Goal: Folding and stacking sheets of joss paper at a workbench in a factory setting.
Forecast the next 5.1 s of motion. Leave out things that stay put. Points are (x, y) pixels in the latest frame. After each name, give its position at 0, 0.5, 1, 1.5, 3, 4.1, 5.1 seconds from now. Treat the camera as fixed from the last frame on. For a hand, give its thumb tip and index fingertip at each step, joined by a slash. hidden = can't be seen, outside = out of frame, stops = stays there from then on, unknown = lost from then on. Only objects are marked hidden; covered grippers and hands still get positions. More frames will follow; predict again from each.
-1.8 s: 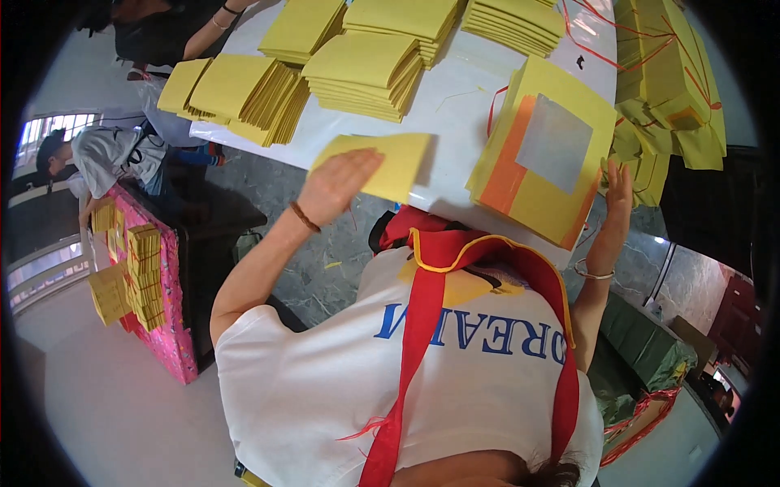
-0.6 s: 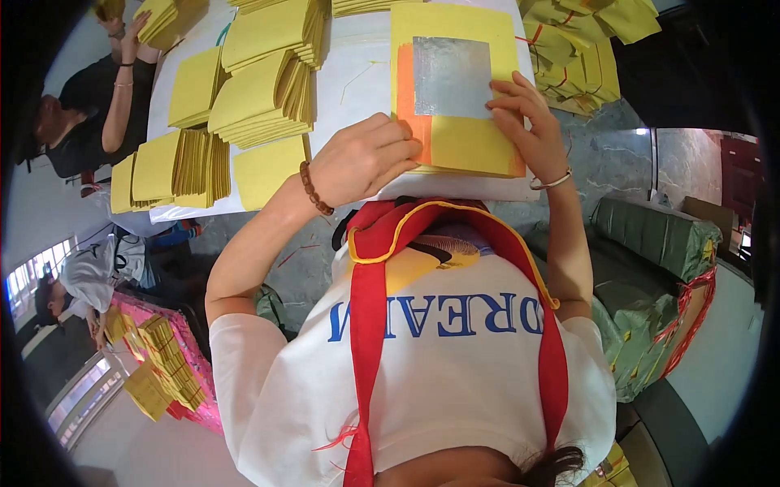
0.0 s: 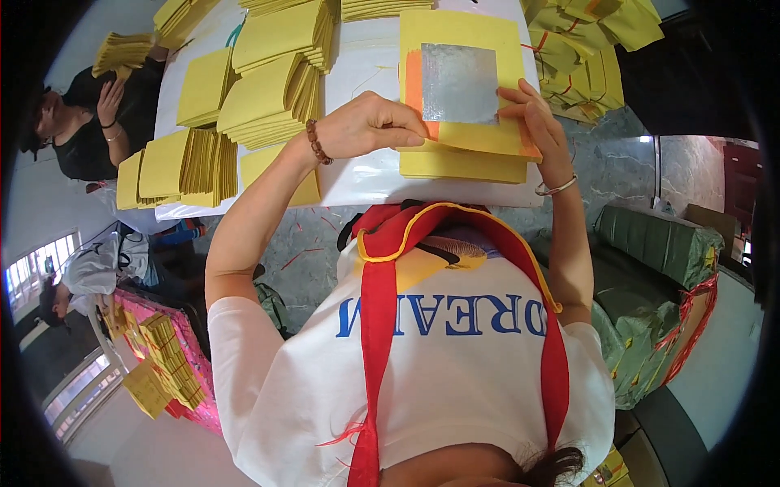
yellow joss paper bundle: (463, 90) (463, 88) (463, 91) (466, 97) (461, 98) (462, 95) (435, 87)
left hand: (418, 141)/(421, 141) (413, 137)/(411, 143) (413, 129)/(412, 136) (402, 122)/(431, 99) (415, 105)/(409, 108) (469, 130)/(482, 90) (424, 122)/(436, 78)
right hand: (527, 105)/(501, 113) (539, 103)/(501, 108) (521, 129)/(501, 114) (517, 132)/(507, 120) (502, 129)/(510, 103) (501, 122)/(508, 98) (515, 156)/(552, 103)

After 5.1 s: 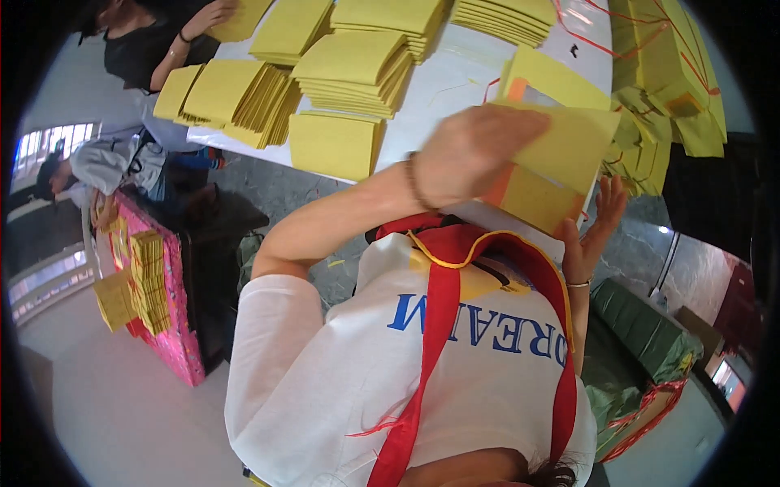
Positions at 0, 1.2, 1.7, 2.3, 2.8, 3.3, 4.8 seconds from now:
yellow joss paper bundle: (555, 144) (344, 142) stops
left hand: (512, 157)/(542, 126) (342, 176)/(352, 149) (455, 183)/(468, 170) (490, 160)/(482, 160) (490, 156)/(481, 162) (488, 155)/(481, 162) (493, 144)/(487, 142)
right hand: (567, 215)/(615, 182) (555, 204)/(561, 178) (546, 202)/(555, 177) (591, 206)/(566, 180) (581, 223)/(572, 173) (559, 216)/(573, 177) (572, 194)/(598, 169)

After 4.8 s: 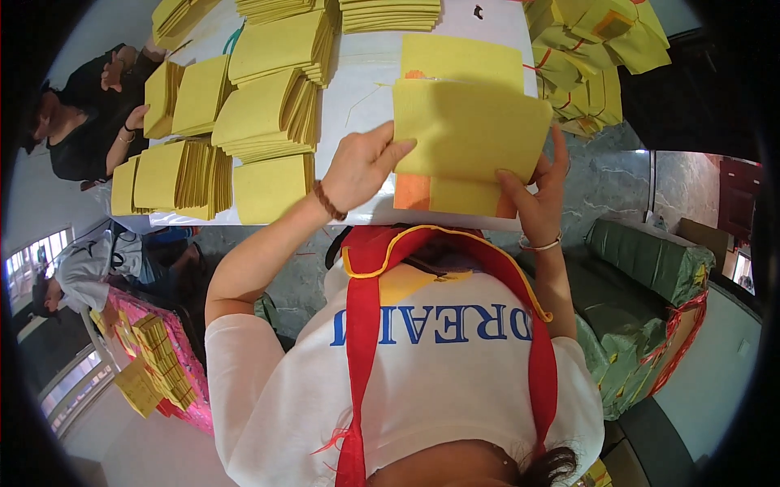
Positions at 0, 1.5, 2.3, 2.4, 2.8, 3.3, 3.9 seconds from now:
yellow joss paper bundle: (467, 131) (459, 124) (302, 118) (263, 162) (272, 191) (277, 187) (262, 190)
left hand: (409, 145)/(405, 144) (460, 170)/(479, 130) (277, 162)/(288, 115) (245, 198)/(249, 157) (269, 207)/(279, 183) (305, 219)/(290, 182) (410, 200)/(420, 180)
right hand: (508, 166)/(529, 130) (473, 197)/(485, 156) (534, 175)/(547, 132) (509, 175)/(513, 141) (489, 172)/(485, 149) (497, 175)/(492, 153) (499, 166)/(500, 148)

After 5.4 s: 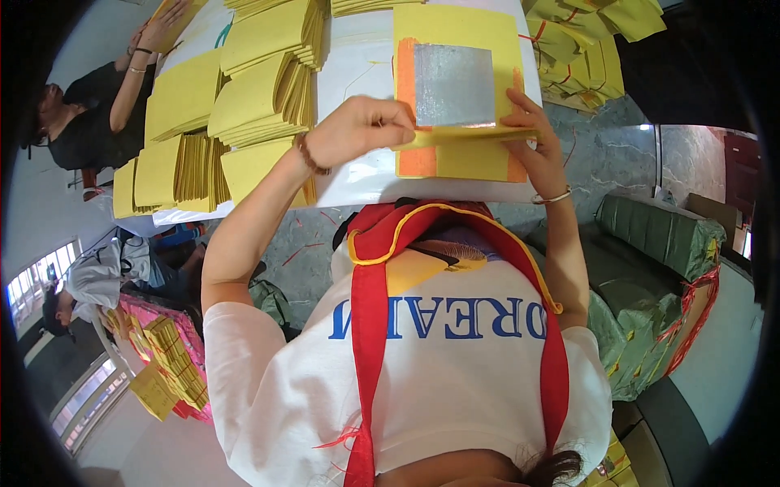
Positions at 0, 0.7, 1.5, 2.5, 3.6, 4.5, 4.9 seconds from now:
yellow joss paper bundle: (458, 90) (452, 132) (449, 100) (448, 98) (264, 180) (274, 170) (270, 173)
left hand: (407, 144)/(405, 145) (392, 165)/(406, 146) (399, 105)/(387, 78) (461, 151)/(473, 102) (264, 198)/(269, 172) (287, 201)/(285, 164) (285, 206)/(281, 169)
right hand: (503, 143)/(502, 116) (505, 181)/(507, 159) (499, 116)/(505, 89) (485, 149)/(497, 110) (353, 230)/(327, 200) (317, 195)/(312, 175) (315, 199)/(309, 177)

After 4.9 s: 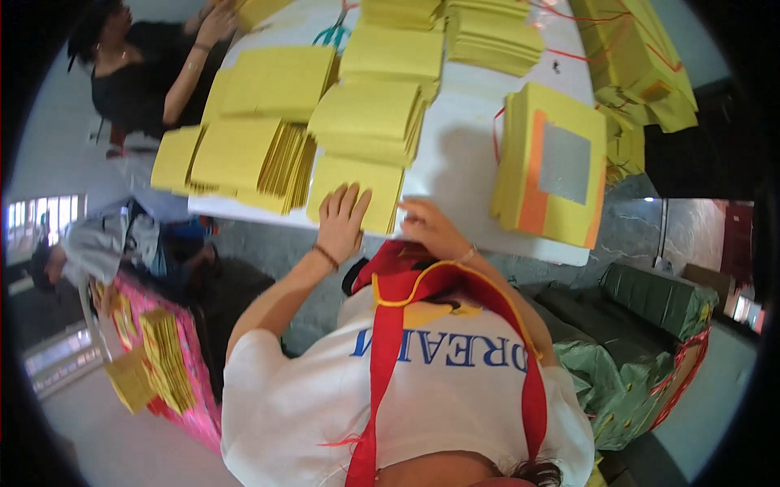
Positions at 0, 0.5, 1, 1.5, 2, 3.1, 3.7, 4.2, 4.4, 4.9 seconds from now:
yellow joss paper bundle: (561, 166) (561, 166) (560, 167) (561, 166) (558, 166) (560, 201) (556, 172) (557, 169) (553, 168) (563, 170)
left hand: (356, 229)/(367, 191) (357, 237)/(365, 188) (515, 231)/(531, 204) (534, 216)/(535, 210) (529, 200)/(524, 203) (514, 221)/(535, 210) (528, 166)/(521, 168) (519, 157)/(508, 154) (552, 170)/(556, 150) (560, 205)/(570, 174)
right hand: (403, 229)/(399, 207) (583, 218)/(585, 179) (571, 213)/(573, 199) (590, 198)/(574, 201) (603, 194)/(575, 194) (582, 243)/(584, 228) (583, 192)/(587, 175) (584, 185)/(587, 169) (584, 186)/(586, 171) (572, 213)/(581, 186)

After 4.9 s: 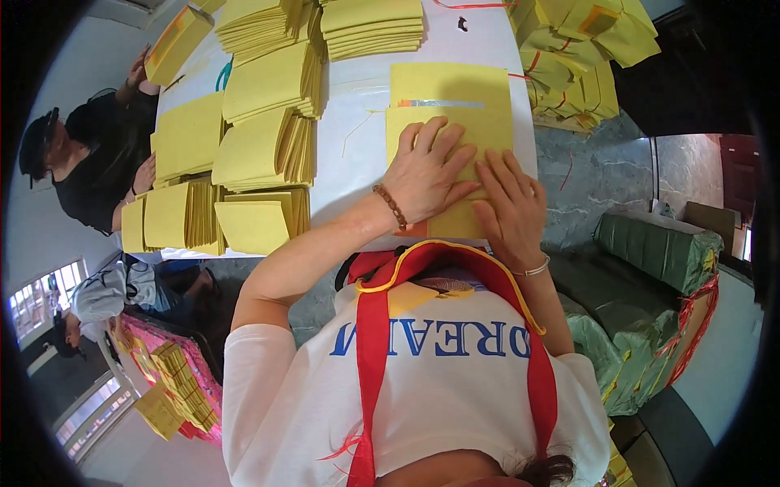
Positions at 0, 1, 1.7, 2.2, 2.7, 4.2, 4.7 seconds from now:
yellow joss paper bundle: (448, 153) (359, 206) (270, 222) (261, 233) stops
left hand: (467, 189)/(471, 152) (356, 216)/(367, 184) (272, 245)/(281, 220) (273, 248)/(289, 215) (422, 227)/(429, 211) (411, 171)/(412, 179) (402, 191)/(423, 156)
right hand: (481, 197)/(487, 162) (493, 193)/(509, 146) (493, 195)/(488, 158) (484, 198)/(483, 161) (517, 173)/(491, 169) (490, 186)/(490, 161) (498, 184)/(493, 172)

